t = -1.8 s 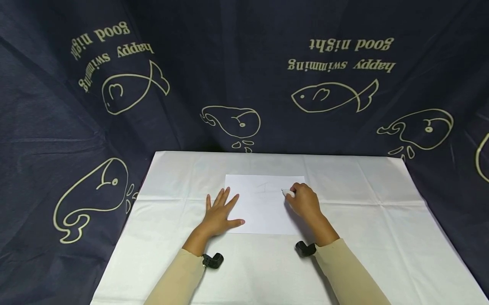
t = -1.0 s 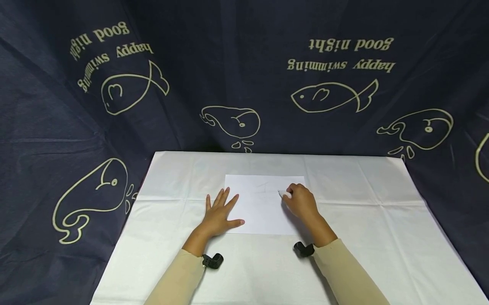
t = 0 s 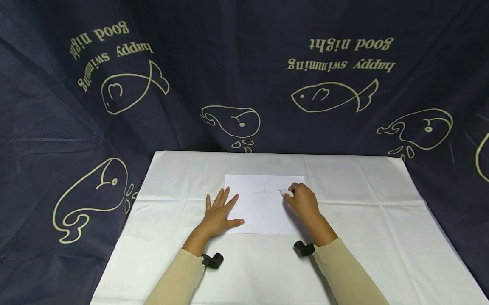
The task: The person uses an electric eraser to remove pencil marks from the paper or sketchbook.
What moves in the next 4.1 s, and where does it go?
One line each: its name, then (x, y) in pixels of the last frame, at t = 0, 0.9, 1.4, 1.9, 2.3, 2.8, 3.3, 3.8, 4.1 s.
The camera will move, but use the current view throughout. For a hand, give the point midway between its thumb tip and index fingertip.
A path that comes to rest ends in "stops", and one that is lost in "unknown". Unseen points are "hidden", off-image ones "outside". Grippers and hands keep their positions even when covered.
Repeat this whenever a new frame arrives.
white electric eraser: (288, 193) (284, 195) (277, 196) (276, 196) stops
right hand: (291, 195) (288, 196) (280, 197) stops

